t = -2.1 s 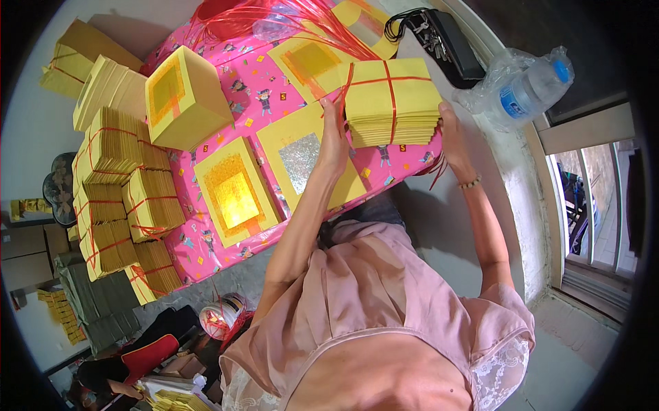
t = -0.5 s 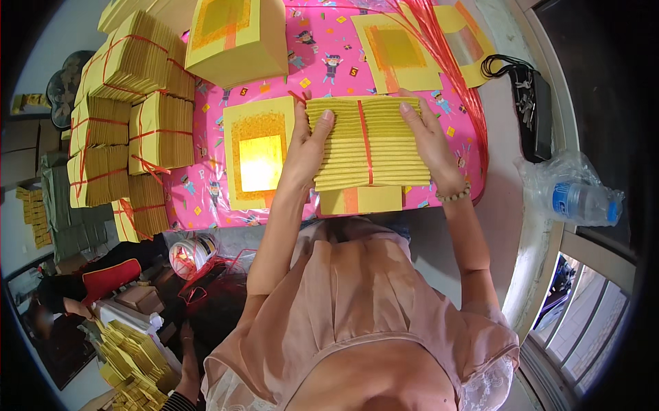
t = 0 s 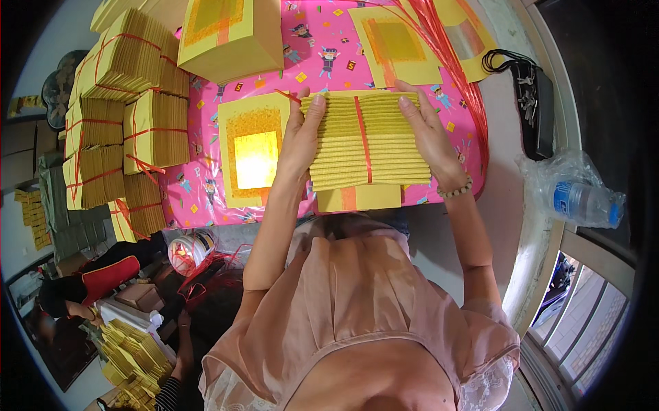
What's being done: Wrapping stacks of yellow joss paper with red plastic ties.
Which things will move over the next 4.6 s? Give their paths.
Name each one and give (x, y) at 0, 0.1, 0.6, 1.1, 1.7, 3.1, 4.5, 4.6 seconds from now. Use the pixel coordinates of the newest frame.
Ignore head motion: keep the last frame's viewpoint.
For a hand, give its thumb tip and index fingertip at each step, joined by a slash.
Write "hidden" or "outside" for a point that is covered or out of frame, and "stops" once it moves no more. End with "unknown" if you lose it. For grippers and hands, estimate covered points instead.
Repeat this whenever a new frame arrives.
yellow joss paper bundle tied with red ribbon: (366, 139) (367, 142) (371, 139) (337, 125) (366, 155) (364, 154) (362, 150) (362, 149)
left hand: (322, 96)/(307, 88) (313, 100)/(301, 98) (352, 166)/(299, 104) (315, 155)/(271, 112) (354, 225)/(300, 160) (326, 108)/(322, 93) (329, 136)/(301, 111) (323, 131)/(302, 112)
right hand: (401, 98)/(394, 87) (405, 102)/(397, 94) (431, 143)/(420, 112) (385, 134)/(390, 105) (397, 199)/(421, 162) (420, 106)/(420, 85) (415, 125)/(410, 101) (415, 120)/(412, 100)

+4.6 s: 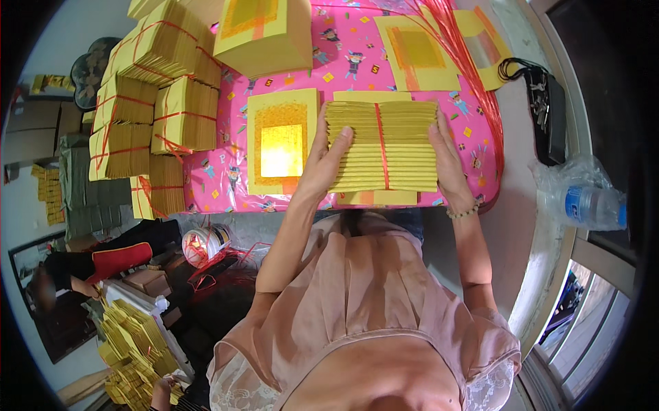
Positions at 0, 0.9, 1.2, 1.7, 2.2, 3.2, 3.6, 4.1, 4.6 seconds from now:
yellow joss paper bundle tied with red ribbon: (382, 146) (331, 128) (287, 138) (217, 170) (203, 182) (190, 193) (185, 190) (203, 191) (141, 149)
left hand: (347, 126)/(328, 110) (261, 148)/(299, 126) (236, 165)/(265, 138) (198, 198)/(215, 164) (202, 206)/(204, 202) (185, 186)/(170, 168) (161, 218)/(154, 206) (209, 220)/(209, 207) (161, 185)/(121, 195)
right hand: (432, 122)/(432, 105) (380, 155)/(377, 101) (304, 146)/(306, 84) (219, 173)/(207, 120) (195, 182)/(190, 145) (196, 198)/(174, 168) (192, 178)/(181, 141) (226, 191)/(216, 160) (185, 94)/(186, 107)

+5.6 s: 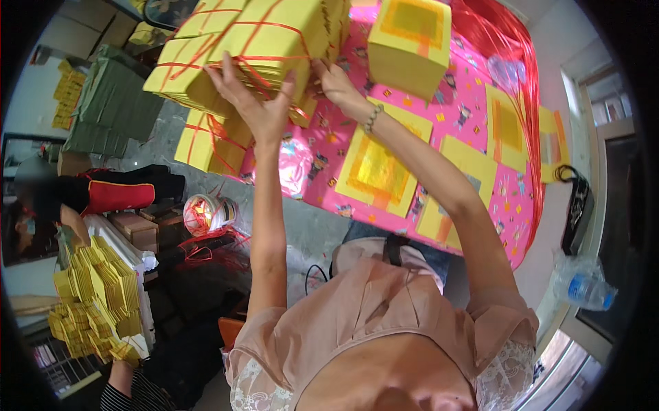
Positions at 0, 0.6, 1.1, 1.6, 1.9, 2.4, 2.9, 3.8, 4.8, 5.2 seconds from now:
thin batch of yellow silver-foil joss sheets: (460, 187) (460, 187) (460, 187) (457, 194) (456, 195) (457, 195) (461, 190) (464, 169) stops
left hand: (295, 75)/(224, 54) (294, 92)/(223, 83) (423, 237)/(431, 220) (423, 234)/(430, 224) (423, 233)/(428, 224) (427, 231)/(428, 223) (434, 218)/(439, 206) (459, 210)/(479, 185) (457, 211)/(474, 187) (456, 210)/(471, 187)
right hand: (313, 56)/(307, 68) (455, 152)/(449, 142) (469, 239)/(475, 227) (455, 247)/(461, 235) (460, 244)/(462, 239) (462, 241)/(462, 237) (469, 230)/(472, 223) (481, 149)/(484, 146) (467, 152)/(468, 148) (469, 188)/(479, 165)

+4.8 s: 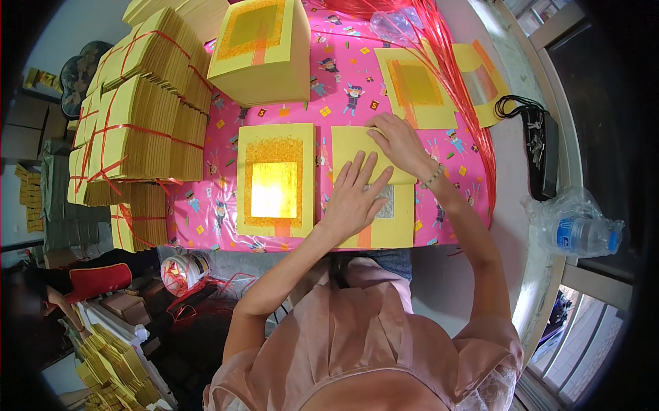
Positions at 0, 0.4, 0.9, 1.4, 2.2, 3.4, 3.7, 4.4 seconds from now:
thin batch of yellow silver-foil joss sheets: (372, 154) (371, 154) (374, 155) (373, 156) (376, 156) (449, 183) (442, 187) (452, 203)
left hand: (383, 201)/(390, 169) (381, 200)/(387, 169) (380, 204)/(387, 169) (372, 202)/(373, 164) (354, 179)/(372, 156) (368, 231)/(373, 208) (365, 248)/(363, 223) (360, 244)/(361, 220)
right hand: (371, 132)/(373, 127) (384, 172)/(386, 143) (380, 212)/(388, 164) (383, 211)/(383, 170) (397, 181)/(398, 159) (475, 190)/(470, 185) (467, 190)/(470, 185) (398, 240)/(397, 213)

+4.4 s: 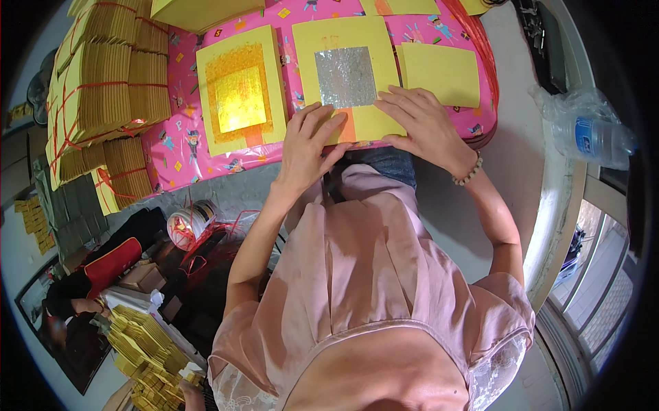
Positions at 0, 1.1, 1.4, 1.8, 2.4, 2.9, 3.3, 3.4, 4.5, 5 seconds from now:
right hand: (390, 134)/(383, 102) (388, 136)/(378, 104) (390, 136)/(374, 103) (392, 129)/(372, 98) (389, 129)/(386, 111) (394, 133)/(380, 103) (393, 134)/(380, 103) (392, 135)/(379, 103) (385, 129)/(381, 110) (369, 169)/(363, 156)

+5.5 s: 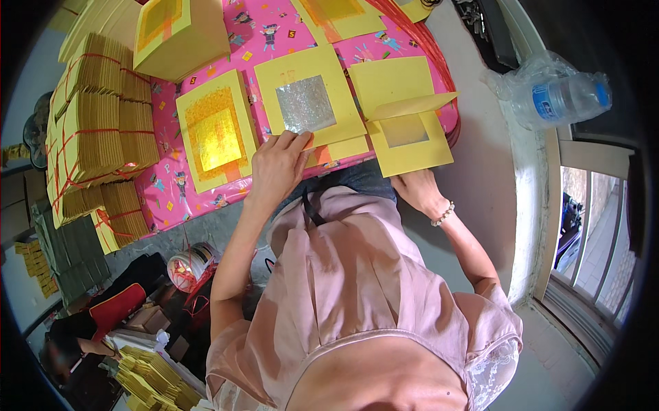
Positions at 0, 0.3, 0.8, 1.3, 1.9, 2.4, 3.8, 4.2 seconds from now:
thin batch of yellow silver-foil joss sheets: (403, 113) (402, 103) (390, 89) (388, 90) (396, 83) stops
thin batch of yellow silver-foil joss sheets: (307, 103) (306, 103) (306, 104) (304, 106) (306, 101) (303, 80) stops
left hand: (308, 152)/(307, 135) (308, 149)/(307, 133) (307, 152)/(307, 137) (305, 154)/(307, 136) (308, 149)/(307, 135) (318, 132)/(318, 99) (330, 118)/(316, 80) unknown
right hand: (394, 174)/(392, 165) (402, 143)/(403, 138) (380, 88)/(393, 93) (383, 85)/(391, 88) (369, 127)/(360, 102) (342, 75)/(344, 72) (304, 61)/(299, 54) (306, 62)/(298, 53)

